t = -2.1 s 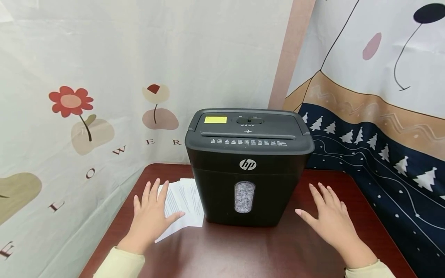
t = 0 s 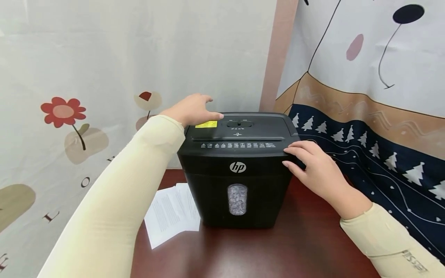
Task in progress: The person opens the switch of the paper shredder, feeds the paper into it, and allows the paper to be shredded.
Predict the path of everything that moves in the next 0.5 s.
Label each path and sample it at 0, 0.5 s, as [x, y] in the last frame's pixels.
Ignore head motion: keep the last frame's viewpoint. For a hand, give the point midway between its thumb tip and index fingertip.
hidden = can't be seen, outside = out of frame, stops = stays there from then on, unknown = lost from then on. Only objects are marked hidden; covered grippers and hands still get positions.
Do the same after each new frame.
left hand: [211, 107] [226, 108]

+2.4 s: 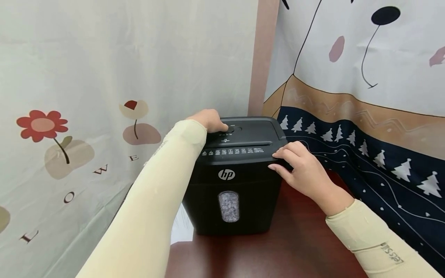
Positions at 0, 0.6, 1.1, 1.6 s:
left hand: [215, 129] [213, 125] [210, 120] [207, 116]

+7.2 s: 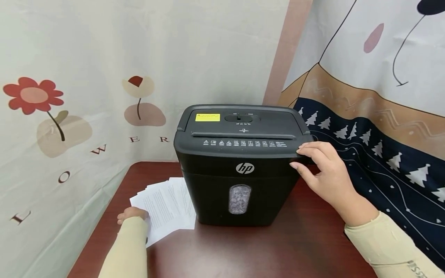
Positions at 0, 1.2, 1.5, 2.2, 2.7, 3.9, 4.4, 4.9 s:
printed paper sheet: [155, 217] [153, 217] [155, 217] [154, 214] [153, 212] [125, 194] [111, 180] [107, 153]

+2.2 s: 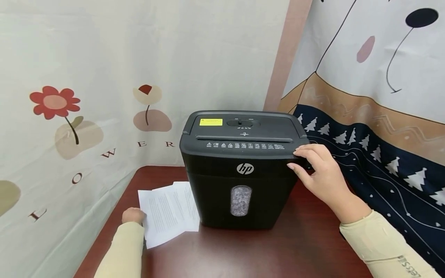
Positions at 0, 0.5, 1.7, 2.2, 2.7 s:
printed paper sheet: [159, 214] [159, 212] [134, 192] [123, 176] [123, 148]

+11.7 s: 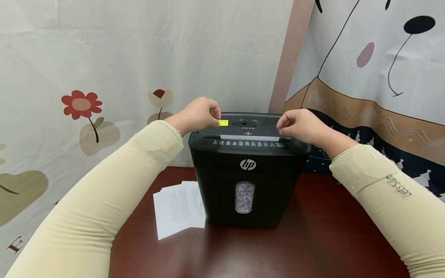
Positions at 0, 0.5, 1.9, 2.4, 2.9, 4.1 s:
left hand: [212, 123] [207, 121] [159, 143] [153, 161] [150, 178] [159, 199]
right hand: [274, 130] [278, 128] [285, 147] [287, 153] [288, 158] [288, 158]

